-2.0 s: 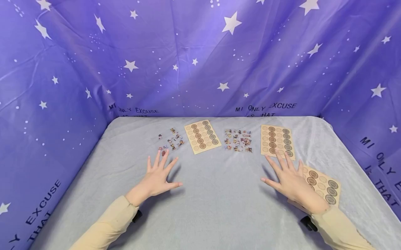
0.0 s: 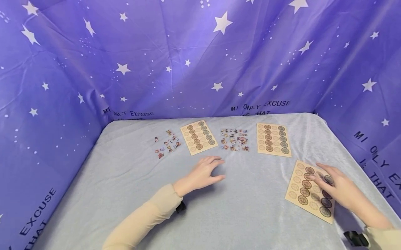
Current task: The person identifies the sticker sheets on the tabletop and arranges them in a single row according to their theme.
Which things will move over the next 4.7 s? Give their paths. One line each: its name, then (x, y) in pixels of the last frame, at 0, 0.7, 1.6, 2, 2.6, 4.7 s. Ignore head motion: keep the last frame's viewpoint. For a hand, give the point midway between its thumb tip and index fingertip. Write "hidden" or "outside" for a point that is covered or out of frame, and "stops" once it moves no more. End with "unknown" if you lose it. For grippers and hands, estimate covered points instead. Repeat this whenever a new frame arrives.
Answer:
tan sheet of round stickers: (311, 191) (311, 191) (311, 191) (311, 191) (311, 191) (298, 180)
left hand: (228, 169) (253, 172) (281, 180) (287, 181) (292, 185) (281, 178)
right hand: (320, 169) (336, 174) (343, 179) (341, 180) (340, 183) (325, 173)

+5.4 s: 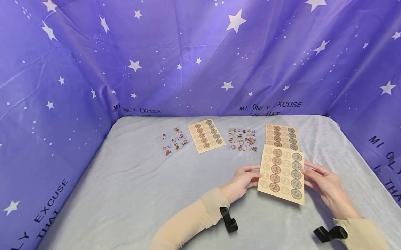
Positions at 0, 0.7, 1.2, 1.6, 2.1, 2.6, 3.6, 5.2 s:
tan sheet of round stickers: (282, 173) (261, 168) (246, 167) (235, 166) (221, 165) (207, 165) (178, 168) (143, 172)
left hand: (267, 172) (246, 168) (231, 168) (220, 168) (206, 168) (193, 167) (162, 170) (127, 175)
right hand: (308, 168) (284, 162) (268, 161) (256, 160) (241, 160) (228, 160) (197, 163) (160, 169)

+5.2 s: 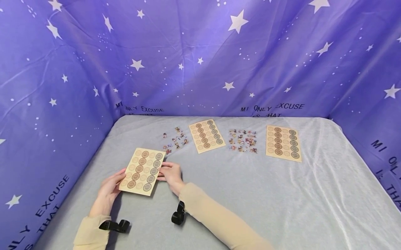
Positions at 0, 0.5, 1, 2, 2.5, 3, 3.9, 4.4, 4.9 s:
left hand: (127, 173) (124, 173) (126, 175) (121, 174) (135, 163) (156, 158) (183, 149) (194, 144) (197, 143)
right hand: (160, 168) (157, 169) (157, 169) (156, 169) (164, 166) (183, 156) (212, 139) (216, 135) (219, 135)

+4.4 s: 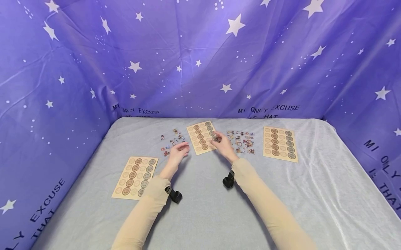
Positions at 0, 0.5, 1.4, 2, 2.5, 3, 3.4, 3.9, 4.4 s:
tan sheet of round stickers: (204, 138) (204, 138) (205, 141) (206, 142) (203, 147) (198, 153) (194, 159) (188, 165) (183, 170)
left hand: (192, 145) (195, 145) (195, 146) (194, 149) (190, 153) (184, 160) (179, 165) (173, 171) (167, 175)
right hand: (214, 136) (217, 136) (223, 140) (224, 144) (222, 151) (217, 159) (213, 164) (207, 171) (202, 177)

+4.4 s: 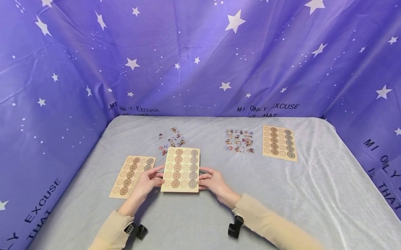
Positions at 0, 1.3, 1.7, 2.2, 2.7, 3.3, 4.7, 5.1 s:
tan sheet of round stickers: (181, 169) (171, 178) stops
left hand: (166, 175) (155, 182) (154, 183) (153, 184) (152, 184) (159, 174) (198, 162) (213, 161)
right hand: (200, 177) (189, 185) (188, 186) (188, 187) (188, 186) (195, 184) (246, 166) (260, 164)

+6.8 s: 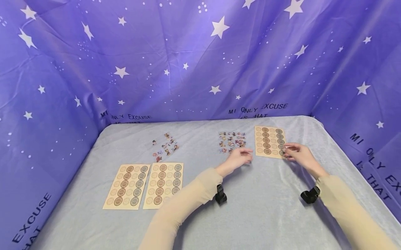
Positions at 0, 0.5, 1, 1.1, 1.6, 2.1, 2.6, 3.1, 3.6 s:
tan sheet of round stickers: (271, 142) (271, 142) (271, 142) (271, 142) (272, 143) (272, 144) (272, 145) (268, 148) (261, 150)
left hand: (256, 155) (262, 147) (263, 145) (263, 146) (263, 147) (262, 146) (263, 146) (258, 149) (250, 151)
right hand: (289, 148) (291, 139) (290, 137) (289, 138) (290, 142) (291, 144) (289, 144) (288, 148) (281, 151)

